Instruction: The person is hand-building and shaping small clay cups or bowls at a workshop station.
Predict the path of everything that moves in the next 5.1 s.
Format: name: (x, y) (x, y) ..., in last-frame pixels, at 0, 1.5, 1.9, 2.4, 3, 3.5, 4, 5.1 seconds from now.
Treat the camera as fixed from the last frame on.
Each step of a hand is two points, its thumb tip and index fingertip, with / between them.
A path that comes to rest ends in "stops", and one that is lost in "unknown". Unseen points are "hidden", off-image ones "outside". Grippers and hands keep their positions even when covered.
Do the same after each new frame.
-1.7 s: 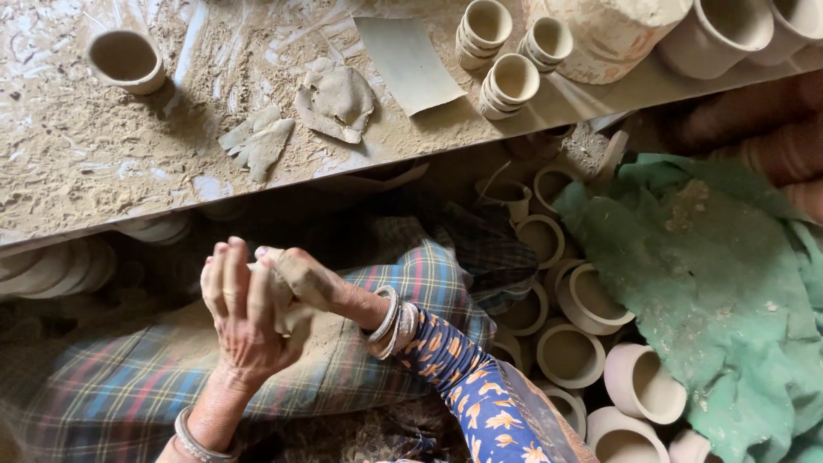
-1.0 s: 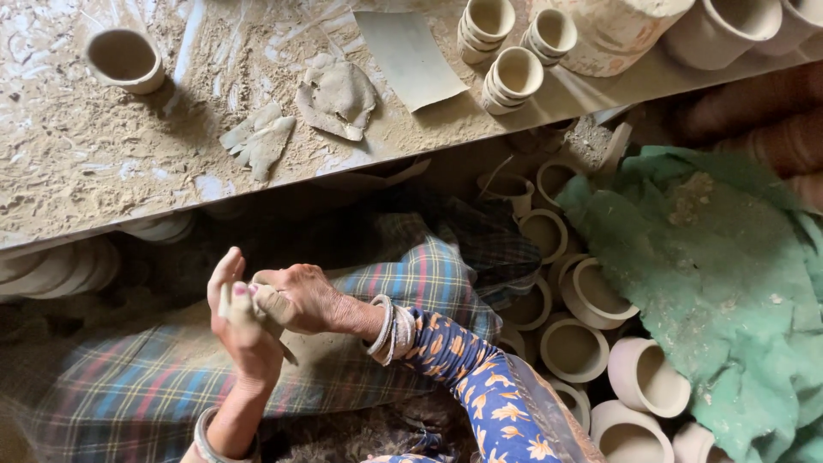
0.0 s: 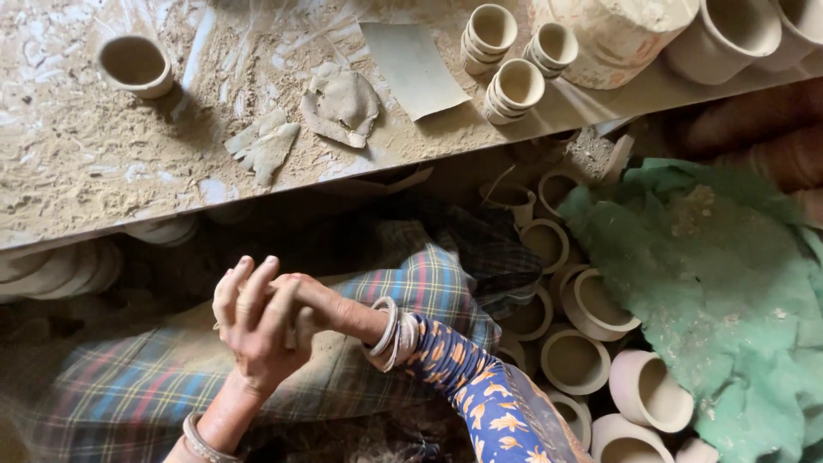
small clay cup: hidden (301, 220) (287, 243) (292, 248) (274, 264) (277, 247) (293, 258) (299, 218)
worn folded sandpaper piece: (296, 327) (241, 292) (220, 258) (275, 282) (195, 257) (270, 290) (237, 271) (215, 289)
left hand: (305, 302)/(296, 274) (202, 260)/(227, 243) (224, 255)/(223, 234) (297, 290)/(296, 269) (252, 290)/(281, 269) (288, 299)/(282, 261) (282, 291)/(305, 275) (182, 292)/(190, 252)
right hand: (260, 319)/(249, 300) (329, 189)/(294, 203) (309, 206)/(279, 221) (295, 235)/(280, 239) (276, 233)/(264, 248) (282, 242)/(269, 233) (299, 236)/(283, 243) (324, 193)/(292, 195)

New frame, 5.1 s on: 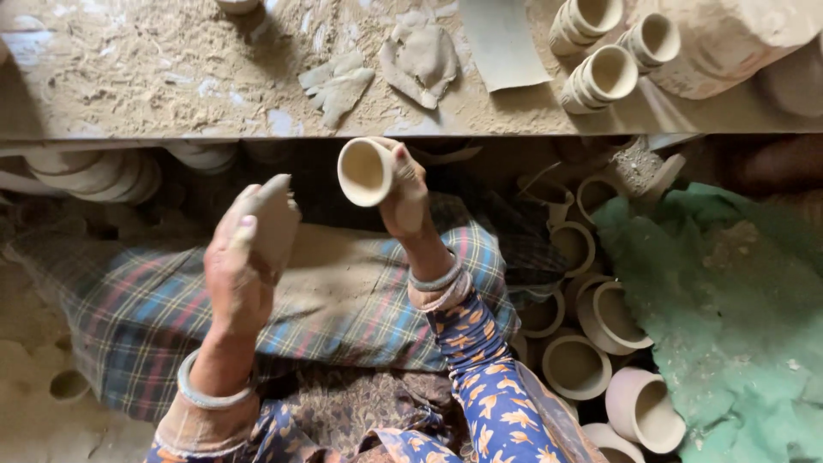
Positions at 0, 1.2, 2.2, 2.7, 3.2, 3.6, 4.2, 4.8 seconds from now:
small clay cup: (368, 171) (323, 203) (369, 185) (381, 197) (364, 198) (356, 208) (330, 217) (332, 216)
worn folded sandpaper piece: (273, 225) (264, 239) (280, 264) (278, 238) (288, 189) (319, 225) (281, 224) (257, 199)
left hand: (243, 221)/(253, 183) (221, 236)/(243, 191) (253, 250)/(248, 216) (296, 249)/(301, 222) (345, 232)/(373, 208) (348, 250)/(365, 224) (326, 244)/(340, 227) (317, 238)/(335, 223)
right hand: (400, 151)/(365, 147) (332, 214)/(322, 180) (408, 155)/(351, 157) (407, 154)/(359, 173) (381, 166)/(352, 179) (364, 195)/(345, 197) (335, 202)/(325, 197) (341, 208)/(325, 193)

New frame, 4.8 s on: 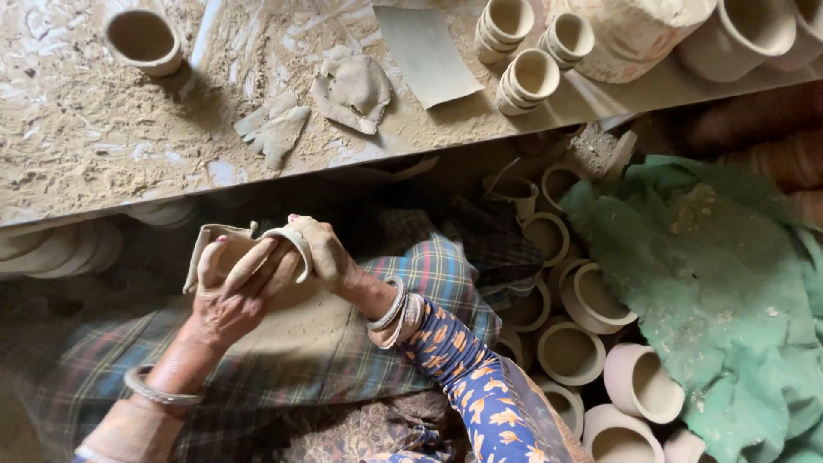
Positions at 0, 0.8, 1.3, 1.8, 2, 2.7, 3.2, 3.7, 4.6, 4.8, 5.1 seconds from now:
small clay cup: (289, 252) (297, 246) (304, 251) (290, 248) (295, 245) (319, 235) (316, 247) (296, 239) (292, 256) (300, 247) (289, 257)
worn folded sandpaper piece: (213, 247) (232, 260) (257, 266) (275, 273) (247, 269) (226, 268) (261, 263) (289, 271) (243, 278) (288, 279) (273, 277)
left hand: (281, 275)/(296, 258) (293, 273)/(305, 256) (302, 286)/(318, 260) (298, 296)/(304, 258) (296, 281)/(305, 258) (288, 279)/(281, 260) (309, 282)/(329, 258) (298, 295)/(301, 252) (292, 284)/(303, 259) (304, 292)/(311, 263) (305, 285)/(304, 256)
right hand: (296, 243)/(280, 231) (301, 238)/(285, 230) (310, 228)/(289, 240) (296, 239)/(284, 231) (299, 224)/(286, 230) (328, 198)/(292, 225) (324, 215)/(297, 237) (308, 223)/(286, 230) (295, 247)/(292, 237) (306, 225)/(291, 229) (291, 230)/(279, 240)

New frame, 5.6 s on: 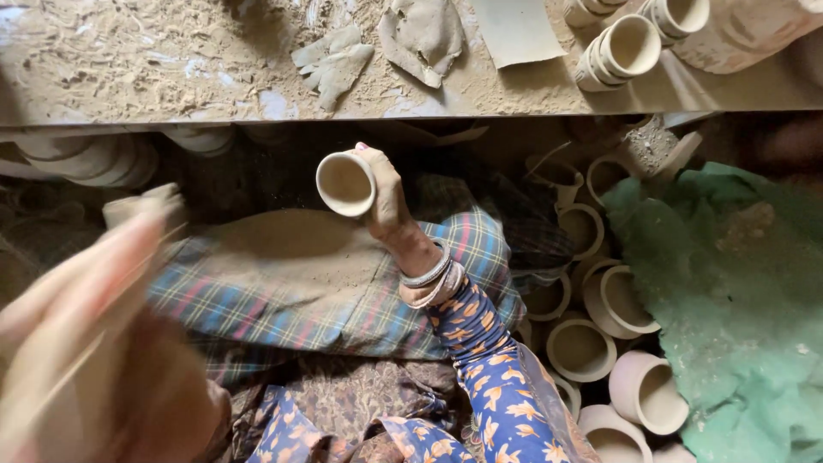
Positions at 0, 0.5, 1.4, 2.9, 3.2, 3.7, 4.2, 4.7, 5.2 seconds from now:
small clay cup: (346, 183) (366, 190) (355, 187) (374, 192) (366, 186) (348, 204) (353, 198) (353, 219) (319, 192)
worn folded sandpaper piece: (145, 212) (285, 229) (305, 208) (354, 206) (350, 203) (310, 180) (297, 206) (318, 186) (303, 229)
left hand: (241, 241)/(223, 205) (294, 238)/(304, 202) (360, 222)/(375, 188) (374, 222)/(381, 173) (366, 225)/(380, 183) (311, 193)/(309, 147) (312, 228)/(287, 171) (316, 195)/(306, 146) (260, 202)/(287, 164)
right hand: (364, 165)/(347, 157) (383, 144)/(339, 174) (359, 176)/(343, 177) (361, 172)/(339, 176) (363, 167)/(346, 179) (359, 187)/(336, 188) (369, 169)/(349, 178) (366, 200)/(342, 193) (320, 221)/(326, 170)

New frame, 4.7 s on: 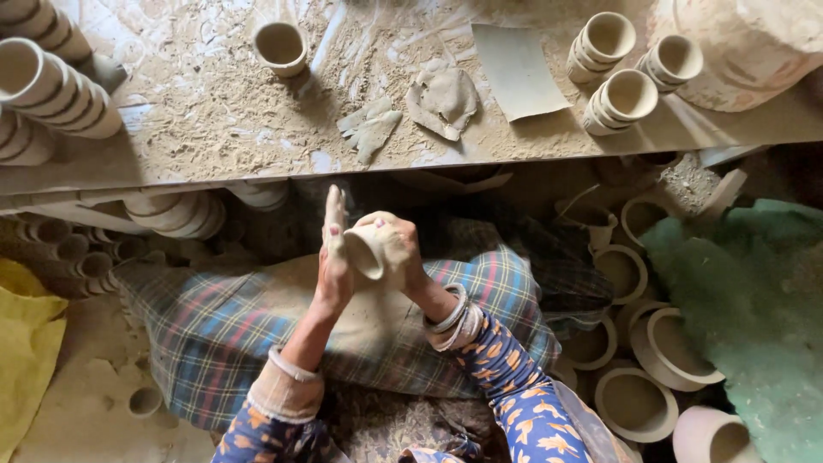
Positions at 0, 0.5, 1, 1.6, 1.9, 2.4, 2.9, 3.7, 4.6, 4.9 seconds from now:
small clay cup: (368, 250) (338, 225) (332, 232) (331, 237) (327, 241) (333, 232) (345, 230) (359, 217) (351, 215) (350, 215)
worn folded sandpaper piece: (338, 221) (326, 259) (333, 283) (326, 278) (305, 271) (295, 273) (335, 268) (349, 257) (271, 250) (338, 268)
left hand: (334, 227)/(330, 188) (289, 235)/(315, 204) (297, 236)/(339, 224) (286, 241)/(317, 214) (268, 245)/(293, 211) (260, 255)/(277, 218) (340, 260)/(332, 230) (348, 251)/(342, 222) (272, 252)/(269, 221) (336, 255)/(321, 223)
right hand: (378, 231)/(360, 227) (337, 250)/(338, 204) (328, 271)/(330, 207) (337, 268)/(334, 204) (341, 256)/(339, 210) (349, 248)/(341, 228) (365, 222)/(347, 217) (376, 214)/(362, 205) (382, 209)/(366, 201) (377, 214)/(362, 205)

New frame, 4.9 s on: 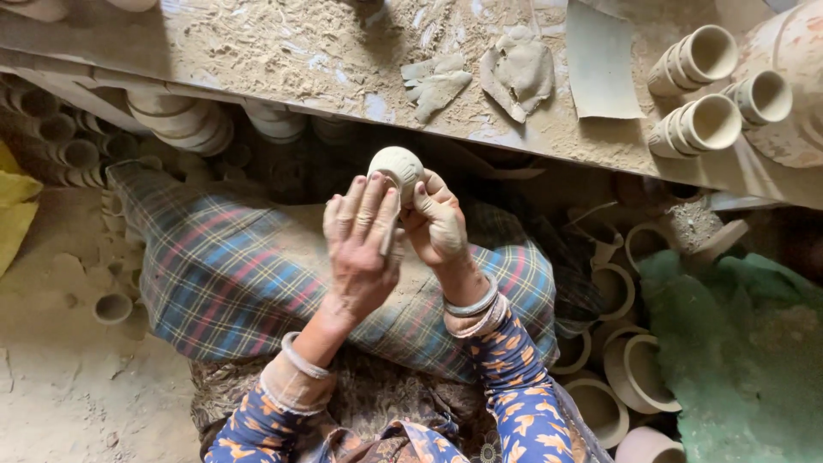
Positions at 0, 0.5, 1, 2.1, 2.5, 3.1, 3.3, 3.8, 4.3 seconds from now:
small clay cup: (395, 175) (391, 179) (383, 180) (377, 181) (345, 213) (400, 197) (425, 197) (429, 205) (431, 213)
worn folded sandpaper piece: (387, 231) (378, 224) (342, 170) (360, 197) (340, 174) (341, 199) (333, 220) (375, 233) (409, 235)
left hand: (387, 217)/(380, 179) (383, 213)/(370, 171) (350, 179)/(349, 144) (368, 201)/(352, 151) (310, 173)/(345, 145) (318, 184)/(347, 146) (324, 203)/(335, 165) (381, 228)/(395, 205) (397, 238)/(426, 217)
right hand: (424, 181)/(409, 167) (414, 184)/(402, 172) (407, 190)/(397, 177) (388, 211)/(379, 197) (371, 221)/(372, 198) (390, 230)/(414, 171) (439, 223)/(428, 173) (465, 173)/(425, 178) (456, 179)/(425, 191)

